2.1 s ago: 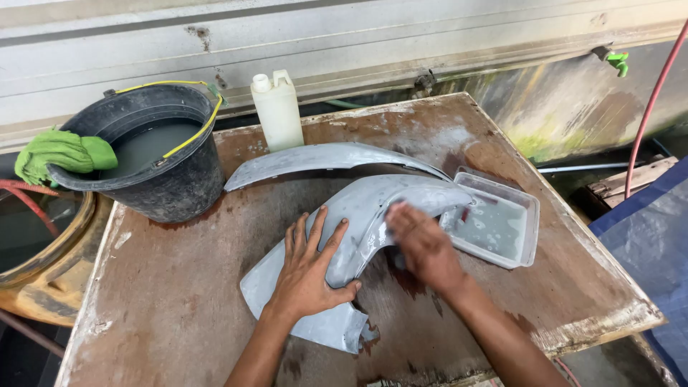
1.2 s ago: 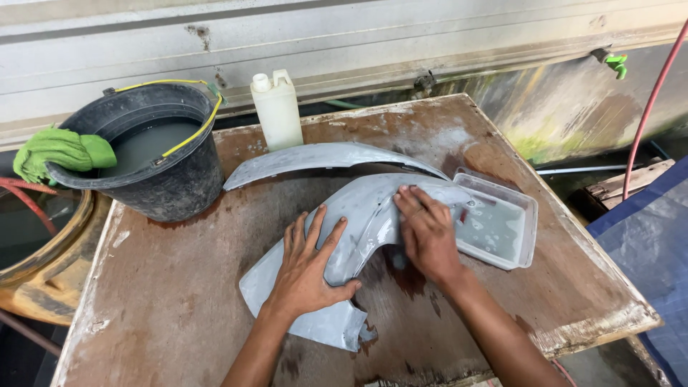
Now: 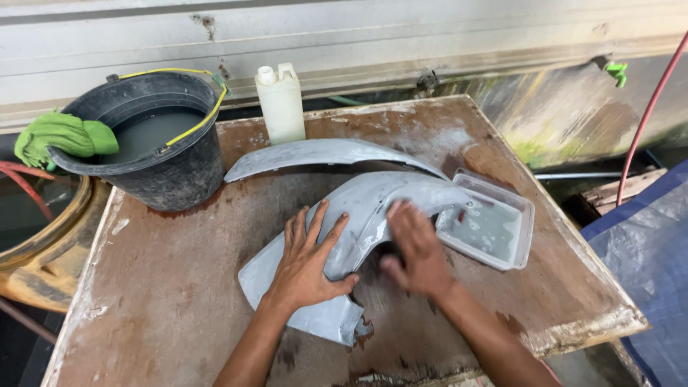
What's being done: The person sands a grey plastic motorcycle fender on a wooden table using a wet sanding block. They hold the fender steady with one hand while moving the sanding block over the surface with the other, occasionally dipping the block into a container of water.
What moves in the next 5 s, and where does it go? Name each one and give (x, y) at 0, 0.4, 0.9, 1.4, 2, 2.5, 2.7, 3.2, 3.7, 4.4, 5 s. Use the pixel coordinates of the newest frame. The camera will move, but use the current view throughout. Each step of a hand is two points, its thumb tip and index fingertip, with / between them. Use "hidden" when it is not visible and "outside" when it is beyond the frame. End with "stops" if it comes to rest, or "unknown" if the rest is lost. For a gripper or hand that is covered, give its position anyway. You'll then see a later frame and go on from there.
small piece of sandpaper: (400, 209) (387, 221) (402, 211) (411, 206) (406, 206) (387, 224) (397, 215) (393, 216) (385, 225) (381, 230) (387, 224)
left hand: (353, 280)/(347, 216) (354, 278)/(348, 213) (360, 279)/(346, 210) (359, 273)/(342, 208) stops
right hand: (379, 260)/(385, 211) (369, 269)/(376, 224) (396, 242)/(388, 211) (404, 226)/(401, 207) (403, 220)/(396, 203) (393, 237)/(377, 223) (397, 229)/(383, 211) (391, 230)/(385, 214) (381, 239)/(376, 225) (378, 245)/(371, 230) (385, 236)/(376, 223)

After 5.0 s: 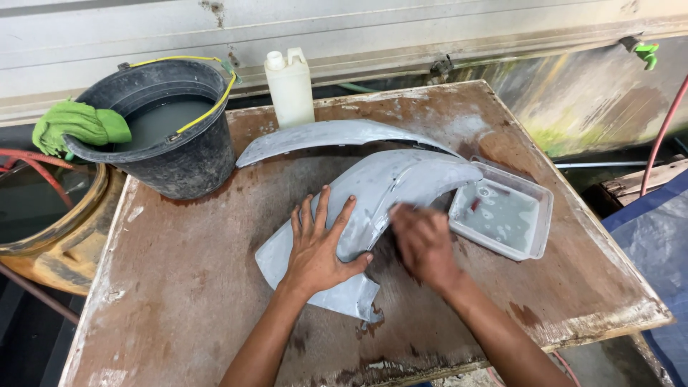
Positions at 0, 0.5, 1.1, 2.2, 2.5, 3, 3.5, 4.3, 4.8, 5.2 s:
small piece of sandpaper: (398, 213) (405, 209) (389, 221) (412, 206) (415, 205) (400, 215) (419, 196) (406, 208) (409, 207) (420, 195)
right hand: (395, 225)/(386, 212) (403, 224)/(395, 210) (393, 238)/(382, 222) (414, 222)/(404, 207) (415, 222)/(405, 206) (401, 230)/(390, 215) (420, 211)/(409, 194) (408, 224)/(398, 209) (411, 222)/(400, 208) (420, 211)/(411, 193)

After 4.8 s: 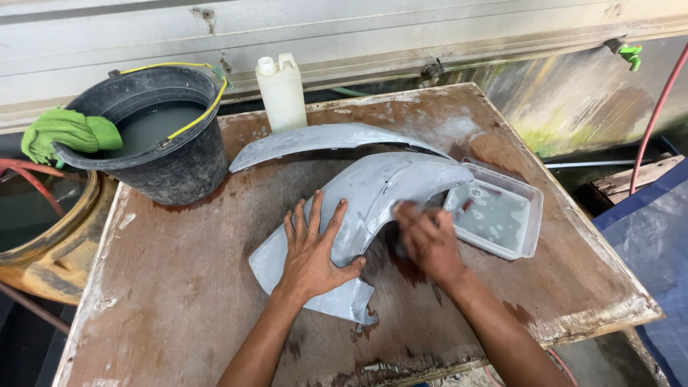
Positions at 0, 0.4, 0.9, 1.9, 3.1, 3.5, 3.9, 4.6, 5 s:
small piece of sandpaper: (402, 210) (413, 198) (393, 216) (400, 202) (404, 200) (402, 204) (392, 213) (396, 219) (398, 218)
right hand: (404, 224)/(393, 211) (413, 214)/(404, 196) (397, 234)/(386, 219) (399, 222)/(392, 198) (398, 218)/(393, 198) (402, 220)/(389, 204) (383, 238)/(380, 212) (387, 250)/(385, 219) (391, 244)/(387, 218)

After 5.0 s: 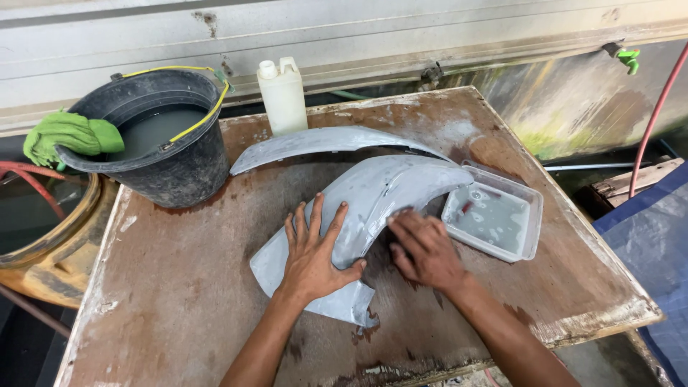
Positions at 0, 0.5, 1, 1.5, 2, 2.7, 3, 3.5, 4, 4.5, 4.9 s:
small piece of sandpaper: (397, 219) (411, 208) (399, 218) (413, 202) (396, 219) (395, 218) (400, 217) (399, 212) (411, 203) stops
right hand: (390, 245)/(386, 219) (394, 238)/(399, 206) (397, 240)/(389, 218) (403, 229)/(400, 201) (395, 246)/(385, 218) (395, 247)/(384, 218) (400, 246)/(388, 217) (400, 243)/(388, 215) (402, 235)/(396, 205) (400, 244)/(396, 206) (405, 232)/(396, 203)

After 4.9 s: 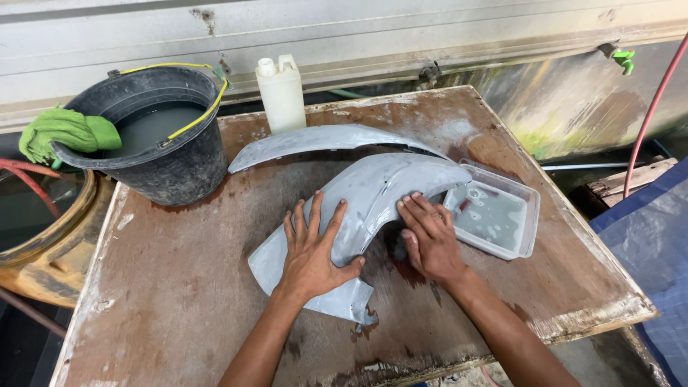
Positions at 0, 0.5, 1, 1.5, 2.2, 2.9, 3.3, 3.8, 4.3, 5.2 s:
small piece of sandpaper: (411, 201) (398, 212) (403, 208) (402, 207) (413, 201) (411, 199) (401, 211) (407, 208) (400, 214) (407, 193)
right hand: (405, 232)/(396, 202) (396, 244)/(386, 216) (396, 239)/(386, 209) (402, 233)/(391, 208) (410, 224)/(400, 198) (405, 225)/(397, 197) (400, 237)/(387, 212) (407, 232)/(395, 208) (397, 241)/(385, 215) (403, 227)/(393, 197)

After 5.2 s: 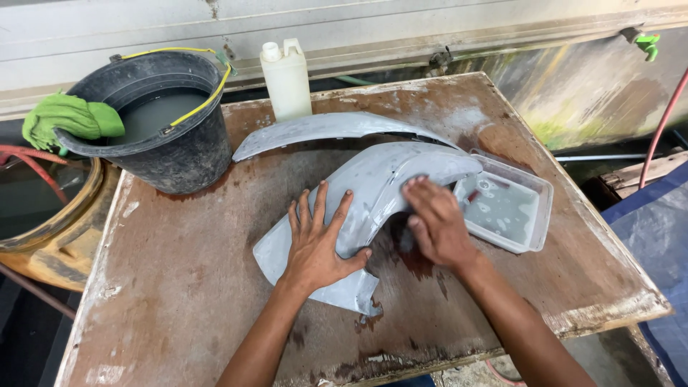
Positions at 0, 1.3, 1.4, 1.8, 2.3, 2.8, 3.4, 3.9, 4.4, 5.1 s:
small piece of sandpaper: (415, 184) (417, 165) (400, 184) (419, 161) (415, 165) (406, 175) (371, 225) (387, 198) (401, 178) (358, 239)
left hand: (365, 254)/(350, 193) (361, 254)/(349, 194) (360, 255)/(348, 194) (362, 255)/(348, 195) (364, 253)/(349, 195) (352, 234)/(350, 196) (348, 235)/(332, 191) (349, 235)/(332, 191) (339, 228)/(332, 191) (335, 227)/(330, 191)
right hand: (410, 218)/(401, 187) (401, 212)/(397, 176) (388, 228)/(382, 189) (407, 198)/(405, 161) (406, 202)/(401, 167) (395, 214)/(388, 179) (374, 261)/(359, 237) (386, 228)/(369, 205) (397, 210)/(386, 184) (367, 282)/(348, 250)

